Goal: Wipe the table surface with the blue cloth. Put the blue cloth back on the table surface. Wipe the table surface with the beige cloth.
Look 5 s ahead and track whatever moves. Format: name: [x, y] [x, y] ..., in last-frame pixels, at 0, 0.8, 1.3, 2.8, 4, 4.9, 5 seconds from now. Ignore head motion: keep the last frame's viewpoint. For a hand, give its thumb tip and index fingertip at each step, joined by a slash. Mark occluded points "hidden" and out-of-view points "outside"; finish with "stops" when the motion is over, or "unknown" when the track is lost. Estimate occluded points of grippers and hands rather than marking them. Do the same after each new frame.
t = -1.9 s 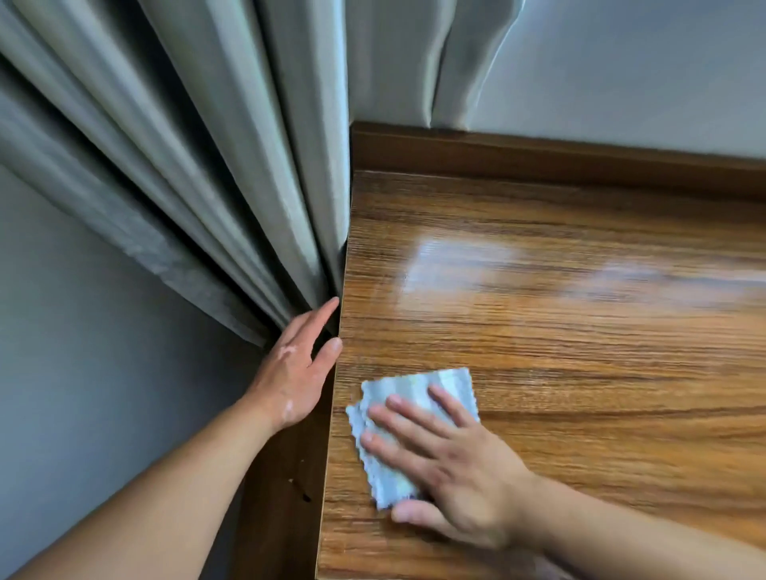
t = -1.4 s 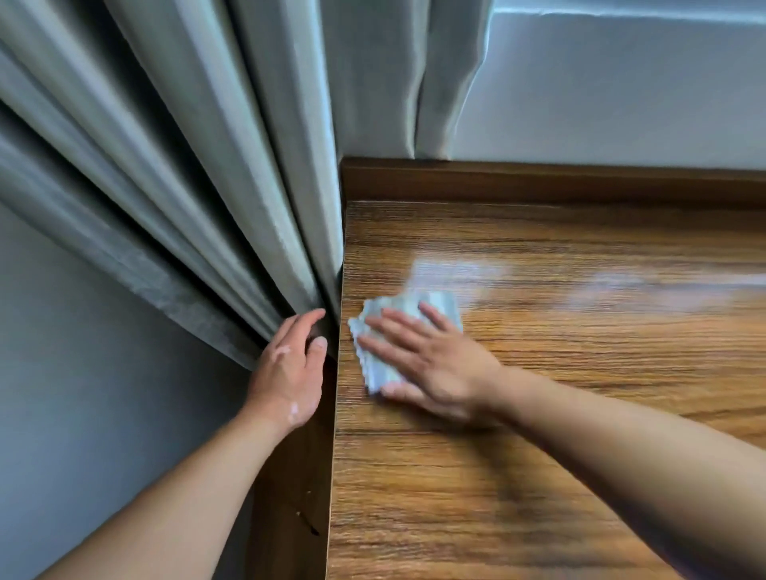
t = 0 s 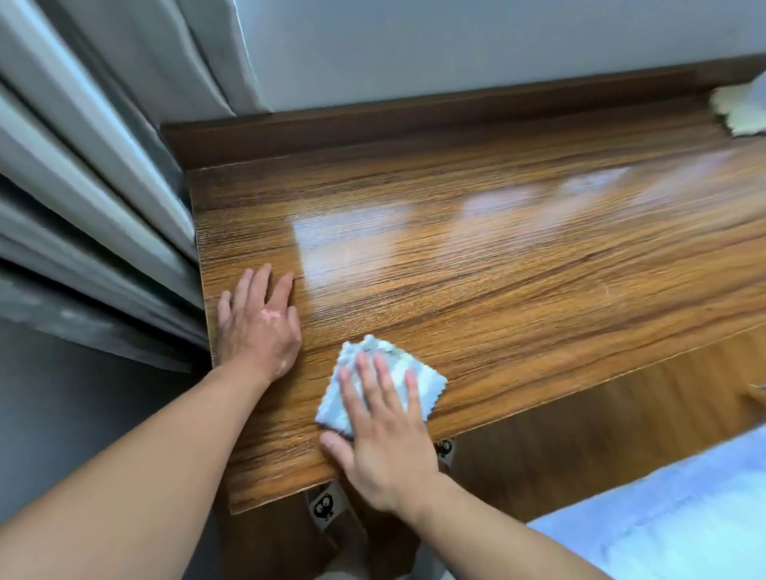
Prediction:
blue striped cloth: [378, 389] [528, 196] [692, 294] outside [699, 117] stops
beige cloth: [741, 108] [741, 108] [741, 108] [741, 108] [739, 133] outside outside
left hand: [288, 305]/[284, 273] [373, 222]/[360, 208] [546, 276]/[527, 260] outside [727, 121]/[685, 108] [718, 188]/[679, 166] [716, 188]/[679, 164]
right hand: [334, 445]/[351, 381] [491, 208]/[506, 186] [657, 269]/[673, 264] outside [747, 129]/[739, 104] outside outside

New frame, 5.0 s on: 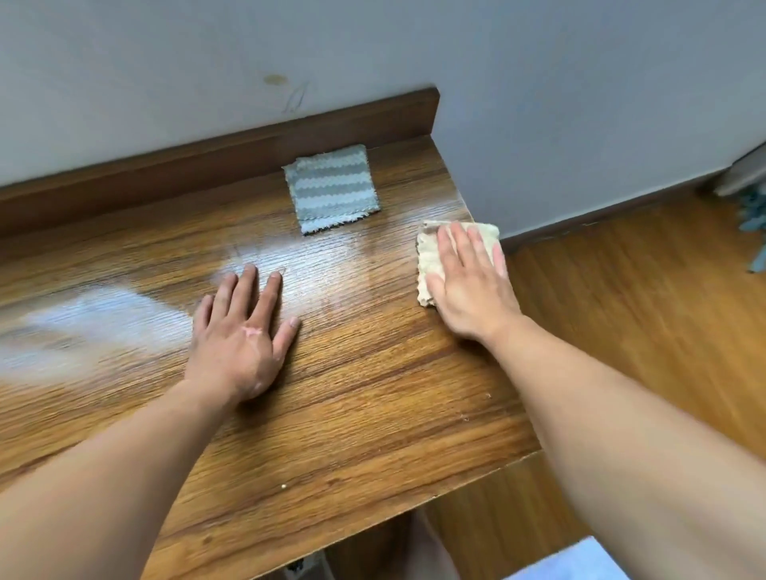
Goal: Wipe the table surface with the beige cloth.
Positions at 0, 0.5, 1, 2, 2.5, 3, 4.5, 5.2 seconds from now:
beige cloth: [457, 262] [528, 387] [435, 329] [175, 297] [73, 322] [145, 363] outside outside
left hand: [294, 312]/[271, 269] [300, 318]/[279, 267] [202, 321]/[185, 264] [29, 307]/outside outside [17, 310]/outside [7, 369]/[8, 314] outside
right hand: [427, 276]/[442, 233] [503, 392]/[544, 356] [410, 324]/[444, 285] [126, 351]/[141, 293] [43, 349]/[29, 293] [152, 361]/[143, 301] outside/[101, 535] outside/[10, 535]

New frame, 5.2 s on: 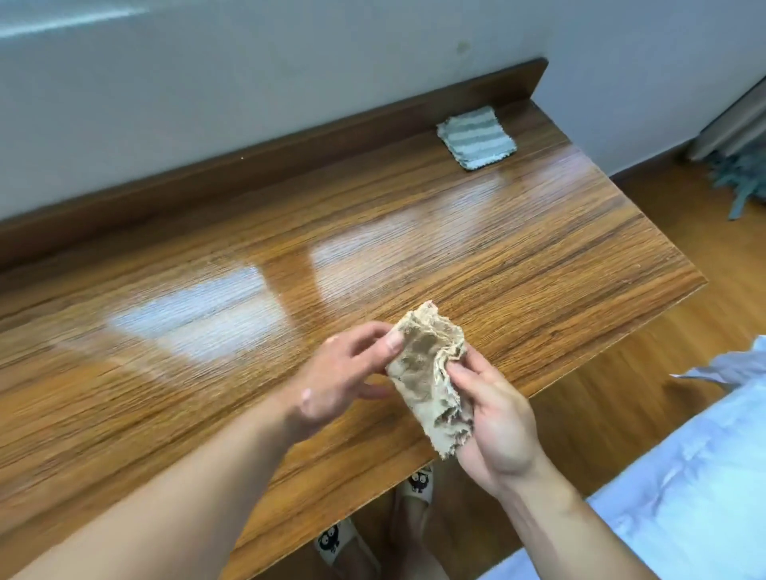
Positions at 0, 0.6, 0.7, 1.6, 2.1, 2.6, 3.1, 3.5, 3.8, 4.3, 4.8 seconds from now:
beige cloth: [431, 375] [410, 349] [422, 343] [408, 354] [376, 398] [374, 250] [305, 225] [304, 374] [290, 213] [231, 234] [196, 272]
left hand: [411, 342]/[407, 339] [393, 315]/[408, 305] [404, 327]/[405, 303] [382, 366]/[388, 324] [332, 339]/[321, 314] [231, 296]/[198, 263] [223, 290]/[194, 258] [170, 294]/[148, 266] [128, 311]/[92, 290] [127, 312]/[91, 289] [116, 313]/[89, 286]
right hand: [442, 367]/[417, 339] [428, 318]/[409, 327] [435, 304]/[414, 317] [416, 366]/[419, 346] [389, 382]/[385, 341] [319, 284]/[344, 240] [266, 239]/[271, 202] [287, 410]/[261, 364] [242, 229]/[262, 194] [194, 255]/[195, 213] [161, 299]/[151, 254]

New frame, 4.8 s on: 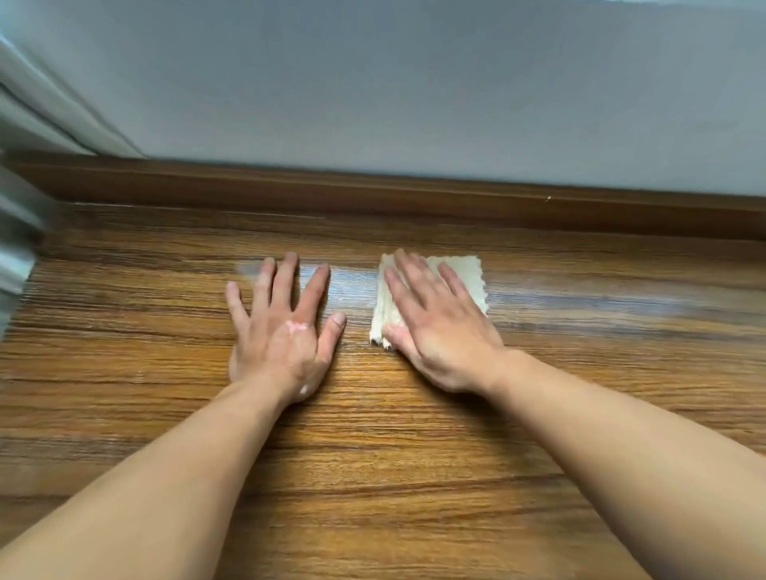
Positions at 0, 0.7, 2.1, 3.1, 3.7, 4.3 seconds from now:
beige cloth: [429, 300] [589, 377] outside outside [444, 390] [382, 313]
left hand: [337, 309]/[319, 262] [340, 319]/[339, 274] [375, 398]/[368, 337] outside/[232, 550] [181, 359]/[185, 295] [171, 355]/[181, 291]
right hand: [384, 314]/[391, 258] [537, 350]/[585, 319] outside/[734, 579] outside/[317, 542] [372, 353]/[445, 330] [331, 302]/[386, 276]

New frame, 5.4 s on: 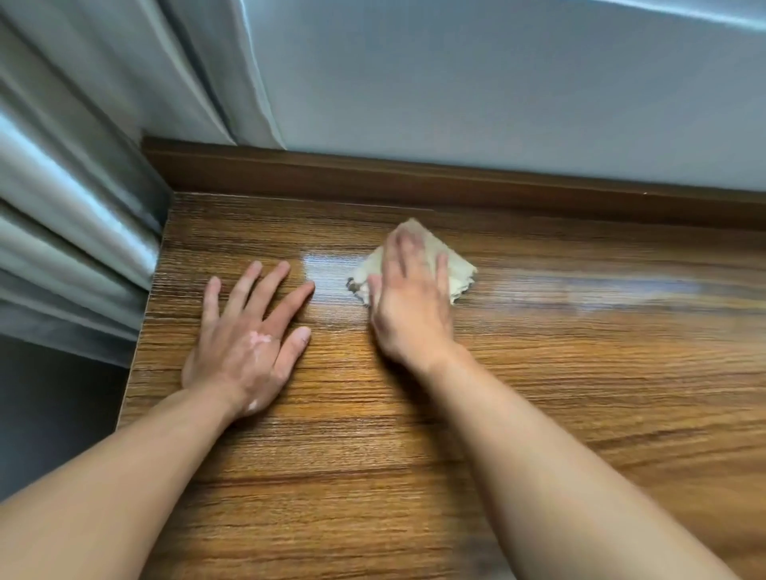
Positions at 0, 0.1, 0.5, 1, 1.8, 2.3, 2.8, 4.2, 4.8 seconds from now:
beige cloth: [412, 268] [354, 388] [326, 297] [303, 265] [222, 403] [186, 460] outside [486, 568] [551, 460]
left hand: [302, 323]/[303, 277] [294, 318]/[296, 273] [245, 301]/[254, 262] [141, 362]/[148, 317] [138, 360]/[149, 319] [124, 405]/[151, 373] [146, 347]/[151, 313] [224, 342]/[220, 309] [262, 341]/[257, 309]
right hand: [368, 300]/[385, 256] [314, 425]/[311, 359] [290, 322]/[308, 266] [253, 310]/[278, 259] [200, 416]/[184, 348] [161, 531]/[136, 452] outside/[117, 552] [406, 501]/[477, 493] [462, 439]/[520, 416]

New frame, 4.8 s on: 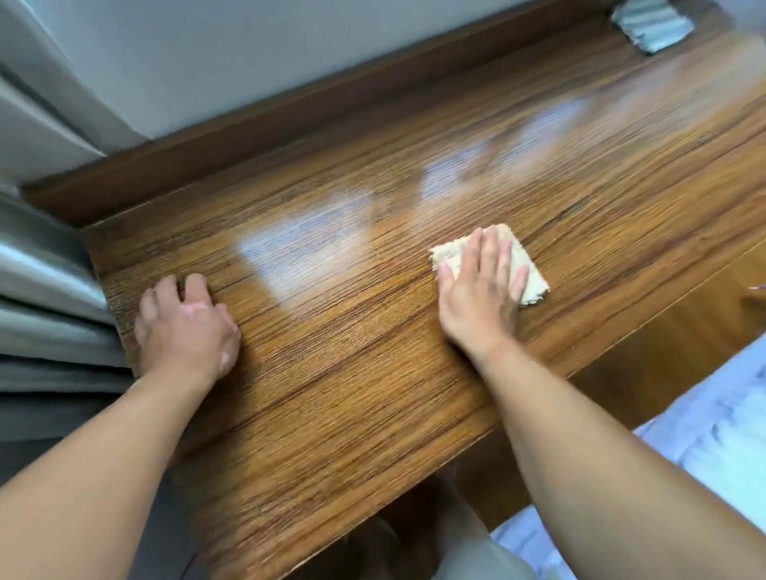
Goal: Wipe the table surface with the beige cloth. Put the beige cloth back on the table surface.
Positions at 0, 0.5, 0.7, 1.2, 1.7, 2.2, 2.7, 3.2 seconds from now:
beige cloth: [490, 267] [645, 296] [538, 389] outside outside outside outside outside
left hand: [232, 304]/[213, 285] [384, 313]/[355, 281] [449, 295]/[418, 271] outside/[725, 317] outside outside outside outside
right hand: [422, 289]/[457, 253] [611, 291]/[629, 268] [504, 415]/[497, 366] outside/[740, 282] outside outside outside outside

